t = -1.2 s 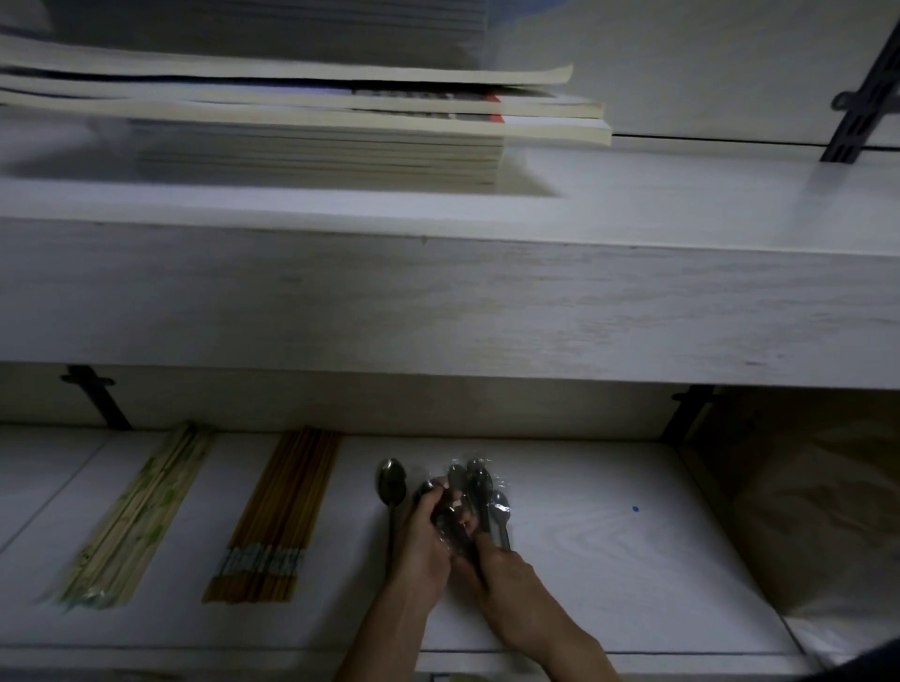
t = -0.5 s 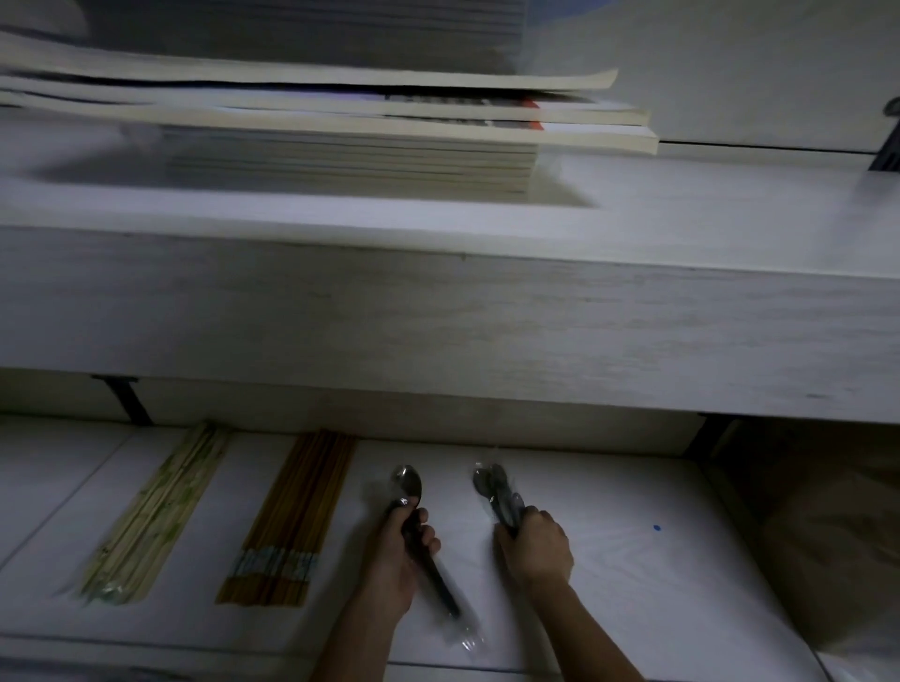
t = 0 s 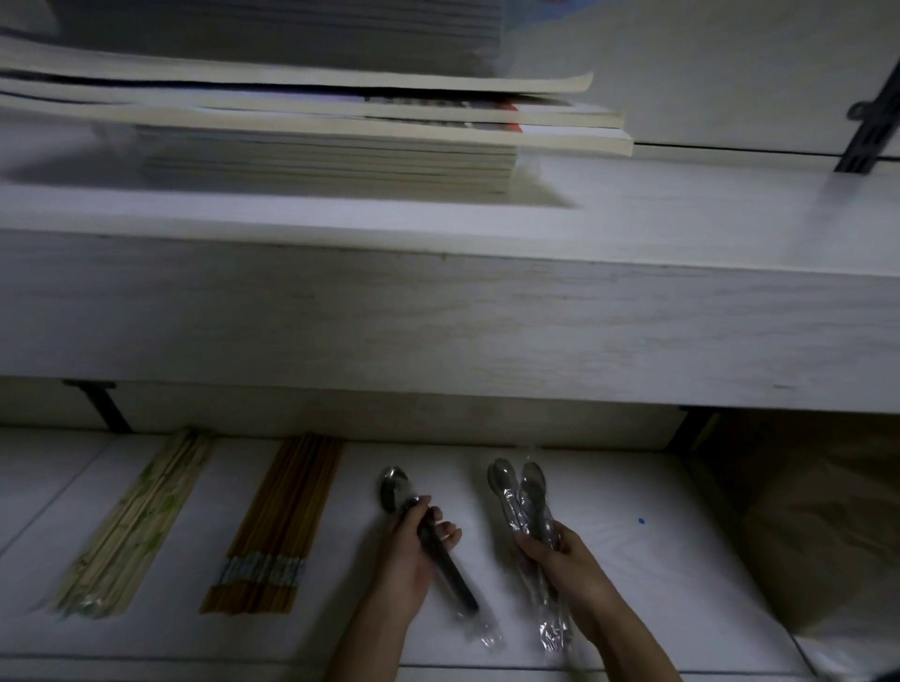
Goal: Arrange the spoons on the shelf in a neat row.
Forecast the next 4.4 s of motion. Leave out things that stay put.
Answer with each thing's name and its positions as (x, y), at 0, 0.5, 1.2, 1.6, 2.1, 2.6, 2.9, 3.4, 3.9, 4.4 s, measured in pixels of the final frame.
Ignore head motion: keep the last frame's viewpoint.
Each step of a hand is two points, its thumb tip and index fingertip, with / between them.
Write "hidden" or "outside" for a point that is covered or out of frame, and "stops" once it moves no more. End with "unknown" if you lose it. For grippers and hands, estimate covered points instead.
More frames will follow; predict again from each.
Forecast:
bundle of plastic-wrapped spoons: (444, 561) (482, 548) (479, 558) (487, 564) (467, 559) (491, 577) (497, 579) (480, 576) (478, 575) (466, 573)
loose bunch of plastic-wrapped spoons: (532, 537) (536, 557) (544, 558) (534, 565) (550, 563) (539, 535) (509, 530) (546, 522) (531, 576) (531, 562)
left hand: (430, 500)/(432, 504) (447, 480)/(488, 491) (461, 496)/(464, 501) (468, 494)/(480, 492) (452, 500)/(453, 498) (479, 506)/(491, 500) (480, 512)/(497, 502) (476, 511)/(483, 507) (469, 506)/(481, 498) (470, 514)/(469, 498)
right hand: (515, 537)/(515, 542) (505, 565)/(509, 568) (519, 549)/(505, 565) (496, 565)/(487, 580) (517, 545)/(512, 556) (508, 523)/(504, 543) (488, 519)/(489, 542) (520, 515)/(501, 530) (482, 569)/(486, 595) (508, 525)/(503, 562)

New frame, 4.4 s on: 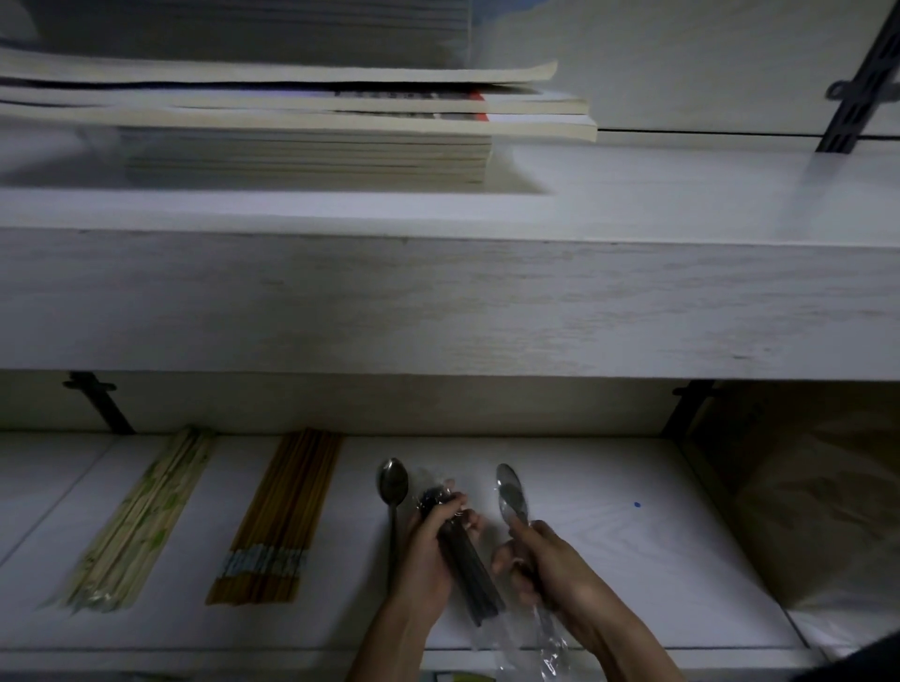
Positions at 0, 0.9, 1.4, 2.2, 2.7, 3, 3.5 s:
bundle of plastic-wrapped spoons: (463, 558) (489, 570) (488, 562) (505, 545) (518, 534) (522, 535) (530, 537)
loose bunch of plastic-wrapped spoons: (526, 546) (513, 525) hidden hidden hidden hidden hidden
left hand: (466, 501)/(464, 486) (491, 513)/(495, 500) (477, 503)/(489, 496) (502, 486)/(504, 489) (505, 518)/(523, 522) (504, 513)/(521, 510) (512, 553)/(498, 510)
right hand: (503, 510)/(500, 547) (488, 519)/(491, 534) (505, 501)/(496, 549) (491, 553)/(490, 554) (504, 537)/(516, 541) (514, 530)/(527, 522) (544, 535)/(544, 507)

